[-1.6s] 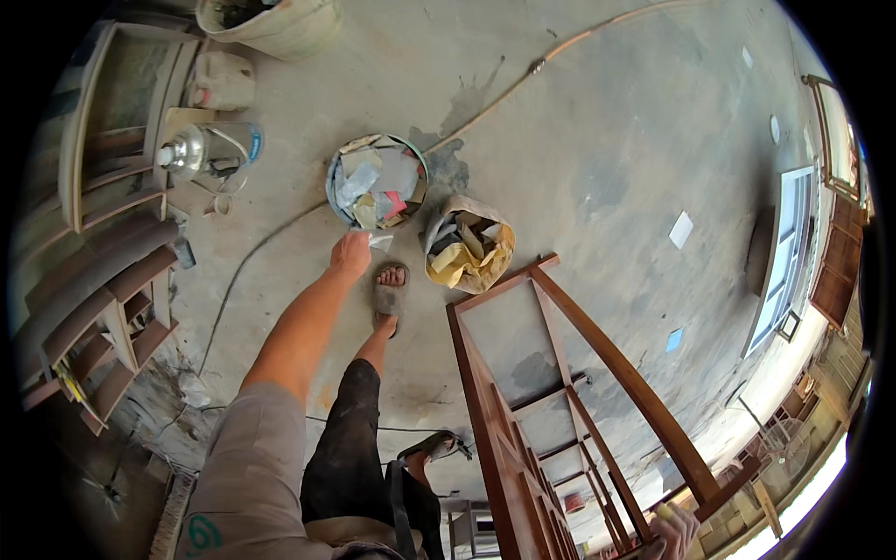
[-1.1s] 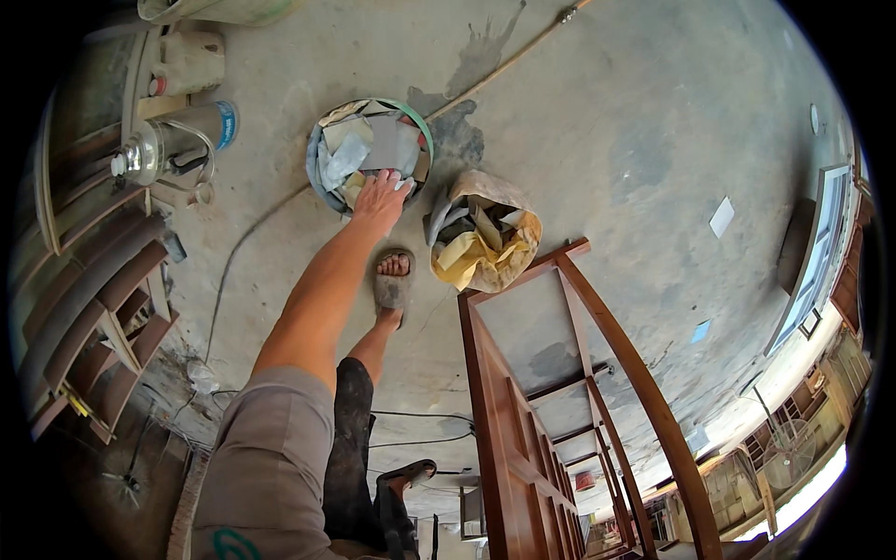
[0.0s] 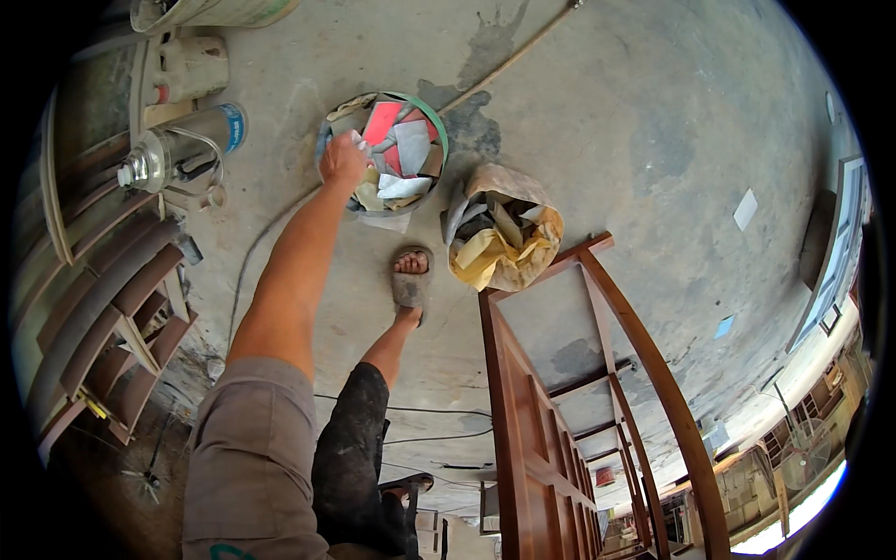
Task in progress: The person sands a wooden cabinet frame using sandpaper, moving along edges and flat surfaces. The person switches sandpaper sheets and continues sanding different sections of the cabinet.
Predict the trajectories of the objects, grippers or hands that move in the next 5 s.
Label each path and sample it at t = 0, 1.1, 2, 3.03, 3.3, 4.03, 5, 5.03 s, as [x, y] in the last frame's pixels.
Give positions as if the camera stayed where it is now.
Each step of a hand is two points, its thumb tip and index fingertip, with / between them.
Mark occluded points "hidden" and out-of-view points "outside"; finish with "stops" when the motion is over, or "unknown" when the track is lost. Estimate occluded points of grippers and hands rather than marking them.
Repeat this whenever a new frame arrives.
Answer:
red sandpaper sheet: hidden hidden hidden [362, 156] [363, 173] [373, 184] [364, 179] [364, 179]
left hand: [364, 147]/[354, 140] [388, 186]/[387, 175] [382, 200]/[391, 194] [348, 159]/[346, 156] [355, 175]/[350, 167] [349, 167]/[361, 169] [418, 163]/[428, 151] [422, 161]/[431, 150]

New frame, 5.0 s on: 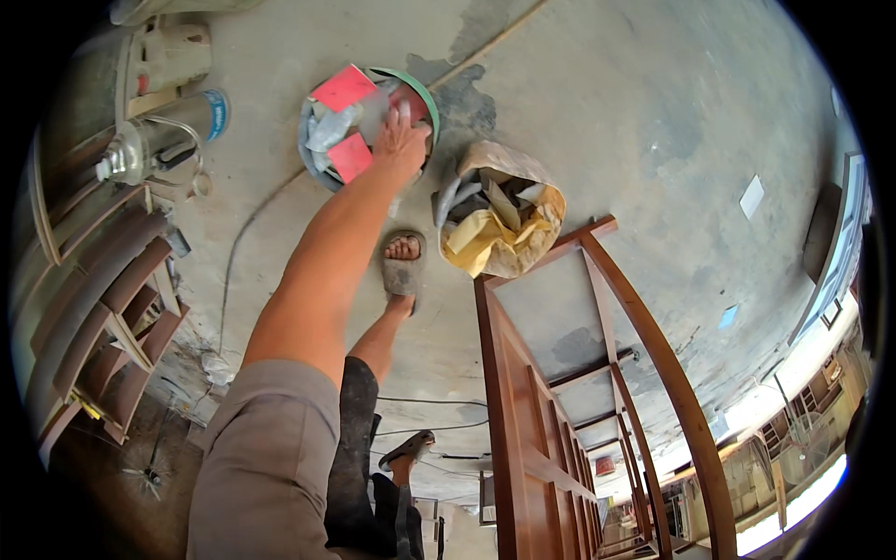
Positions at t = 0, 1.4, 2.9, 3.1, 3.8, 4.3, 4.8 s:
red sandpaper sheet with grey backing: [407, 106] outside outside outside outside outside outside
left hand: [415, 140]/[424, 129] outside outside outside outside/[699, 547] outside/[713, 518] [721, 557]/[742, 502]

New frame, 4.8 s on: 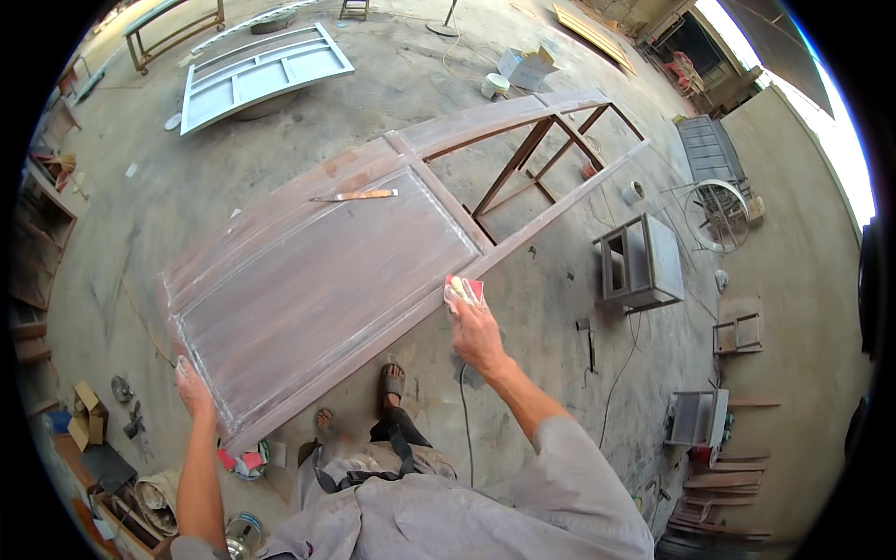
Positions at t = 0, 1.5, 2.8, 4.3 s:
red sandpaper sheet with grey backing: [465, 291] [367, 332] [256, 422] [442, 189]
left hand: [181, 357]/[181, 361] [178, 364]/[182, 375] [199, 347]/[203, 358] [174, 371]/[176, 376]
right hand: [456, 307]/[449, 289] [384, 355]/[366, 350] [269, 432]/[261, 424] [445, 211]/[437, 199]

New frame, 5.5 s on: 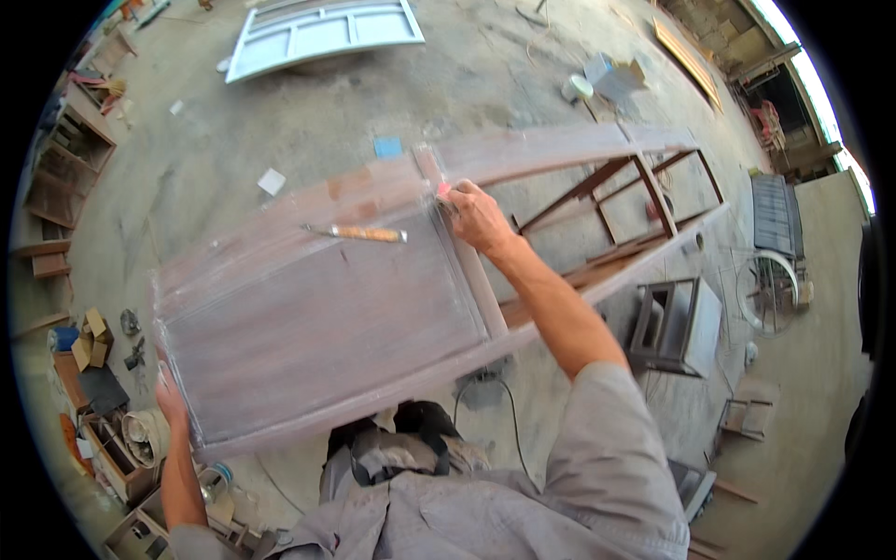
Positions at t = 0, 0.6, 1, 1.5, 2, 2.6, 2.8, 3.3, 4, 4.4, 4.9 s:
red sandpaper sheet with grey backing: [445, 192] [473, 272] [445, 231] [390, 207] [429, 195] [225, 285] [254, 262] [331, 230] [173, 326] [201, 388] [183, 370]
knife with orange handle: [361, 232] [361, 232] [361, 236] [338, 220] [295, 207] stops
left hand: [162, 367]/[164, 367] [168, 362]/[154, 352] [334, 246]/[344, 225] [301, 240]/[300, 227] [248, 248]/[246, 225] [182, 427]/[180, 416] [197, 421]/[194, 410] [198, 424]/[193, 413] [198, 420]/[193, 410] [189, 423]/[190, 413] [181, 435]/[188, 415]
right hand: [454, 205]/[446, 200] [480, 291]/[472, 280] [449, 248]/[444, 238] [391, 220]/[392, 218] [429, 208]/[421, 206] [234, 298]/[225, 292] [252, 276]/[247, 271] [329, 248]/[318, 241] [192, 337]/[182, 343] [222, 398]/[210, 405] [218, 384]/[195, 398]

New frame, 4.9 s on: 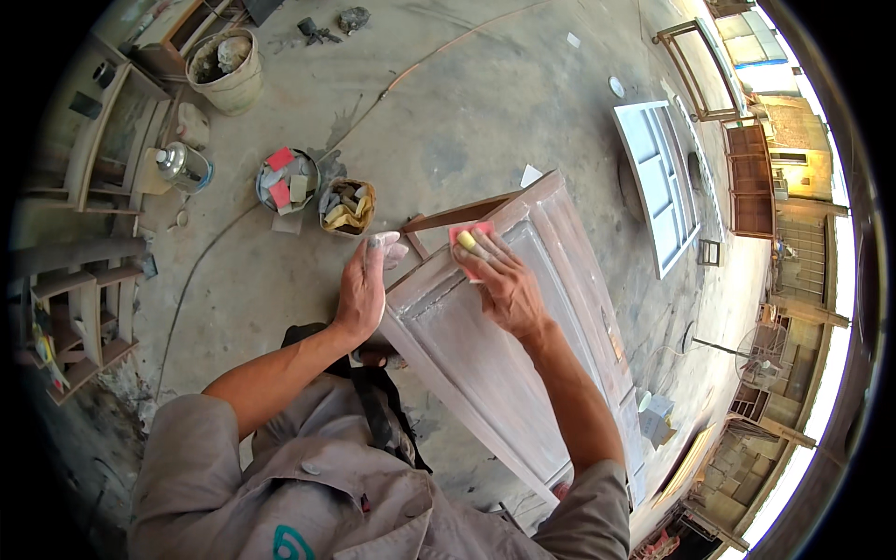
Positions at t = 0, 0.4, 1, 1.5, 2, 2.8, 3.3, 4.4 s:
red sandpaper sheet with grey backing: [472, 245] [448, 260] [557, 174] [537, 180] [531, 194] [478, 396] [406, 299] [487, 427]
left hand: [374, 242]/[394, 238] [377, 246]/[394, 242] [393, 252]/[401, 251] [385, 254]/[394, 251] [380, 246]/[393, 245] [363, 234]/[381, 238] [363, 228]/[388, 234] [480, 431]/[481, 423]
right hand: [469, 302]/[442, 268] [455, 308]/[433, 281] [552, 205]/[546, 185] [538, 200]/[531, 179] [524, 211]/[519, 195] [471, 425]/[469, 392] [407, 342]/[400, 304] [505, 453]/[502, 436]

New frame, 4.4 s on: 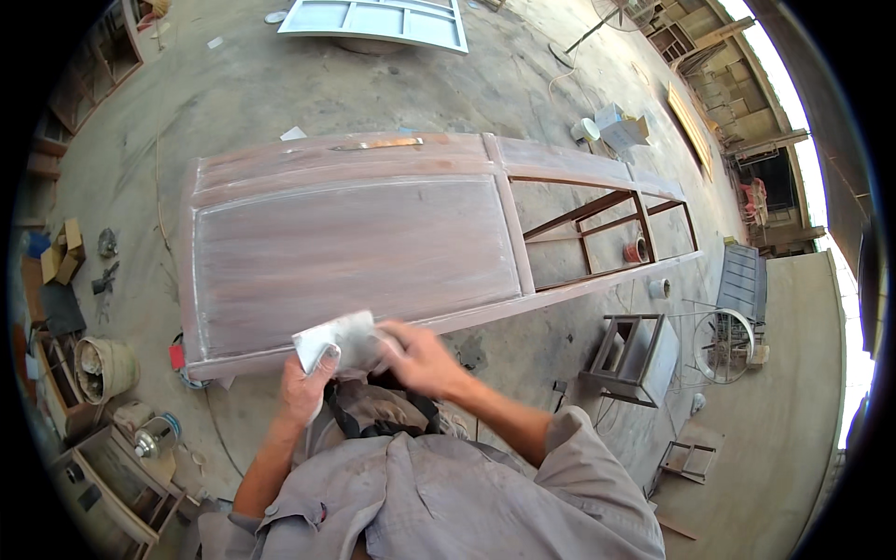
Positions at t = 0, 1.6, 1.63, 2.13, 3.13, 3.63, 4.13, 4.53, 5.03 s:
red sandpaper sheet with grey backing: [336, 343] [414, 302] [422, 299] [482, 272] [454, 249] [452, 231] [403, 224] [415, 214] [470, 198]
left hand: [331, 354]/[337, 343] [439, 323]/[452, 301] [447, 321]/[460, 299] [474, 301]/[485, 280] [457, 276]/[465, 250] [459, 255]/[462, 235] [434, 246]/[435, 227] [442, 236]/[443, 219] [474, 222]/[477, 204]
right hand: [376, 342]/[370, 330] [576, 257]/[574, 255] stops

